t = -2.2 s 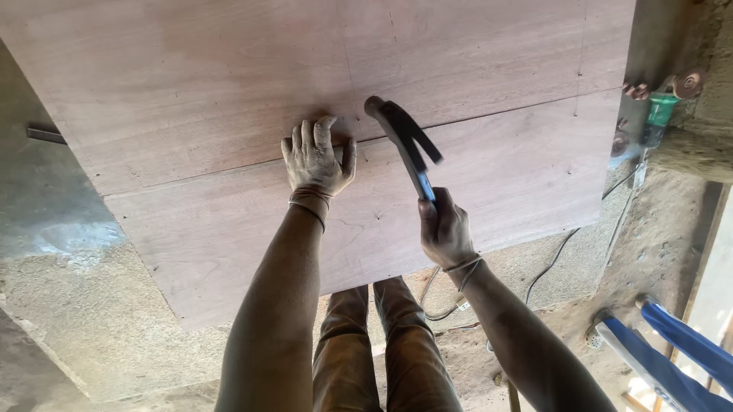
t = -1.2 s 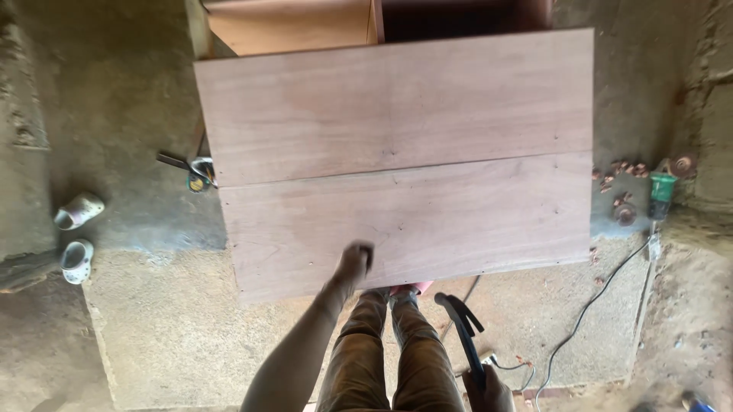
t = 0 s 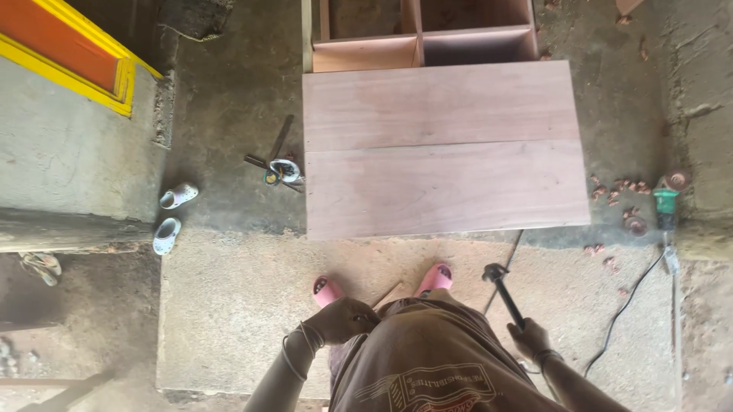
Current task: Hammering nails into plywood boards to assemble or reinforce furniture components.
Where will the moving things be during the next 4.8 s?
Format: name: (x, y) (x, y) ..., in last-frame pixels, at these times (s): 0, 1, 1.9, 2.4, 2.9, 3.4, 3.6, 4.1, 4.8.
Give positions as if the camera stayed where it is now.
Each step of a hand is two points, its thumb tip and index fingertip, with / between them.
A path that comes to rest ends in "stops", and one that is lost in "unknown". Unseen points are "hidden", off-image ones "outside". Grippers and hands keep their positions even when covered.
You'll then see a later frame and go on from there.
claw hammer: (507, 300) (430, 278) (368, 186) (354, 139) (337, 120) stops
left hand: (375, 327)/(380, 325) (275, 218)/(279, 217) (325, 105)/(326, 105) stops
right hand: (507, 322)/(517, 327) (424, 290)/(433, 295) (361, 201)/(365, 199) (350, 155)/(353, 153) (338, 137)/(343, 132) (341, 140)/(347, 135) stops

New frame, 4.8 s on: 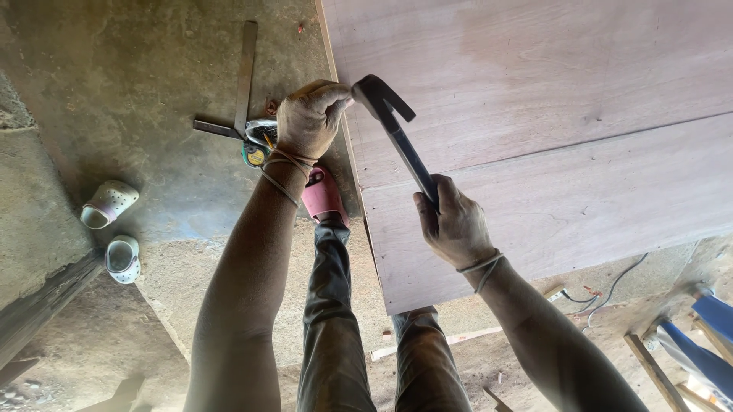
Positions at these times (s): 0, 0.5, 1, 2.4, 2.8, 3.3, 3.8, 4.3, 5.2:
claw hammer: (397, 135) (392, 138) (392, 142) (393, 138) (456, 187) (528, 244) (477, 205) (412, 157) (379, 140)
left hand: (353, 98)/(351, 94) (352, 101)/(349, 97) (351, 101)/(350, 95) (366, 143)/(338, 116) stops
right hand: (418, 196)/(427, 188) (414, 194)/(427, 190) (414, 197)/(425, 193) (407, 191)/(419, 186) (428, 226)/(427, 217) (441, 239)/(452, 223) (435, 225)/(440, 207) (413, 213)/(423, 195) (397, 191)/(402, 191)

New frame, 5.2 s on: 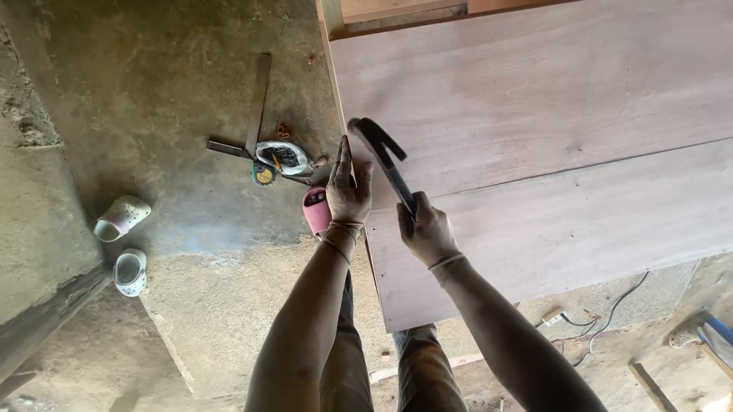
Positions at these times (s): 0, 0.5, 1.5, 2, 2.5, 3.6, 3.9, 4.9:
claw hammer: (386, 162) (396, 173) (427, 192) (432, 217) (429, 218) (427, 216) (427, 214) (407, 138)
left hand: (370, 165)/(343, 139) (368, 166)/(341, 140) (355, 173)/(336, 156) (315, 217)/(315, 202) (337, 156)/(335, 143) (360, 80)/(354, 72) (362, 85)/(358, 72) (362, 95)/(352, 62)
right hand: (402, 210)/(406, 210) (418, 232)/(420, 230) (417, 224)/(426, 210) (425, 257)/(433, 260) (424, 257)/(432, 255) (422, 254)/(431, 250) (422, 252)/(431, 249) (413, 195)/(424, 186)

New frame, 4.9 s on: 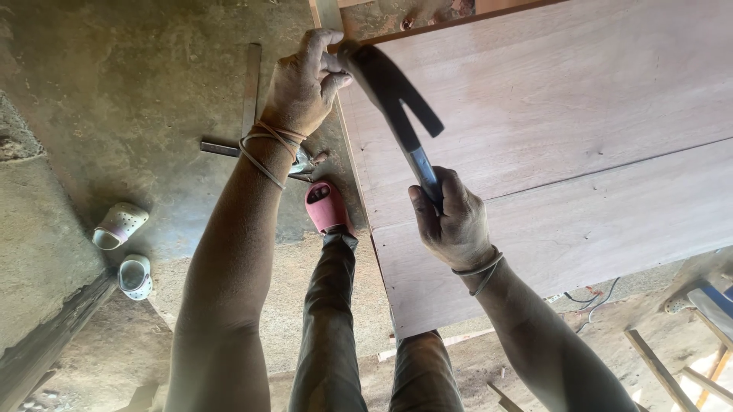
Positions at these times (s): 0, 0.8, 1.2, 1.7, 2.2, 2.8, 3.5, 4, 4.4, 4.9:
claw hammer: (403, 126) (404, 118) (401, 117) (388, 117) (422, 125) (421, 128) (386, 113) (378, 123) (548, 214) (483, 187)
left hand: (351, 76)/(338, 39) (351, 82)/(336, 47) (348, 80)/(330, 46) (375, 131)/(329, 104) stops
right hand: (412, 188)/(423, 178) (415, 184)/(428, 180) (417, 182)/(429, 182) (413, 185)/(423, 179) (427, 196)/(438, 176) (428, 200)/(442, 181) (400, 171)/(406, 174) (396, 178)/(404, 182) (434, 207)/(457, 187) (426, 200)/(437, 195)

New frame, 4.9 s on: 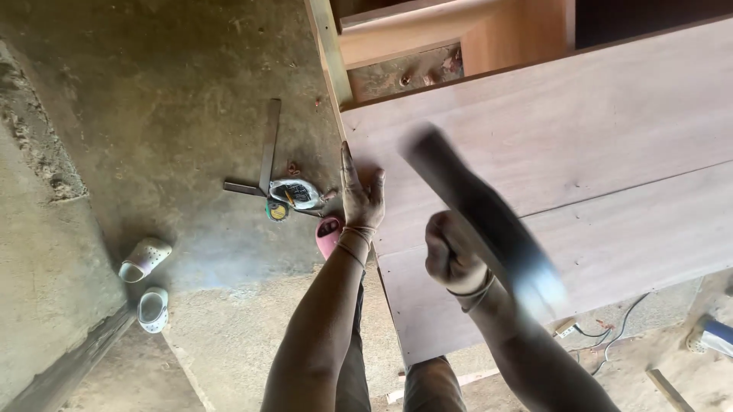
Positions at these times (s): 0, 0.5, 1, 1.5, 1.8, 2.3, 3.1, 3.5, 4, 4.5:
claw hammer: (479, 220) (416, 178) (393, 170) (392, 163) (387, 165) (407, 204) (400, 207) (412, 213) (466, 250) (494, 343)
left hand: (380, 172)/(342, 146) (380, 172)/(342, 146) (379, 171)/(342, 144) (381, 172)/(341, 145) (382, 168)/(341, 142) (386, 191)/(344, 162) (385, 194)/(343, 166) (383, 193)/(343, 164) (393, 199)/(349, 171) (387, 269)/(373, 228)
right hand: (428, 231)/(438, 227) (414, 217)/(419, 210) (407, 209)/(416, 206) (404, 203)/(413, 208) (406, 201)/(416, 205) (429, 246)/(425, 244) (413, 237)/(418, 233) (422, 250)/(419, 244) (466, 283)/(468, 284) (497, 376)/(503, 375)

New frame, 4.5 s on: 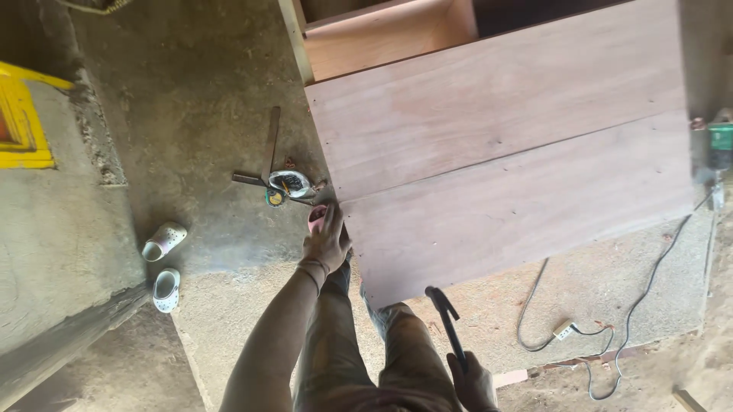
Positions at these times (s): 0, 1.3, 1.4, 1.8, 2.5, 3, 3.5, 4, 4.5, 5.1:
claw hammer: (449, 326) (438, 407) (440, 410) (468, 369) (460, 235) (478, 255) (484, 261) (473, 251) (462, 239) (432, 239)
small bunch of nails: hidden hidden hidden hidden hidden hidden hidden (286, 189) (281, 191) (315, 245)
left hand: (350, 243)/(341, 208) (212, 411)/(201, 400) (229, 384)/(217, 369) (288, 286)/(278, 278) (282, 207)/(281, 208) (300, 189)/(297, 183) (295, 183)/(293, 183) (287, 185)/(284, 184) (284, 183)/(283, 183) (310, 251)/(317, 248)
right hand: (451, 355)/(458, 358) outside outside (452, 380)/(464, 387) (441, 258)/(457, 260) (453, 288)/(467, 282) (458, 292)/(472, 288) (454, 275)/(465, 274) (446, 258)/(459, 262) (370, 266)/(379, 249)

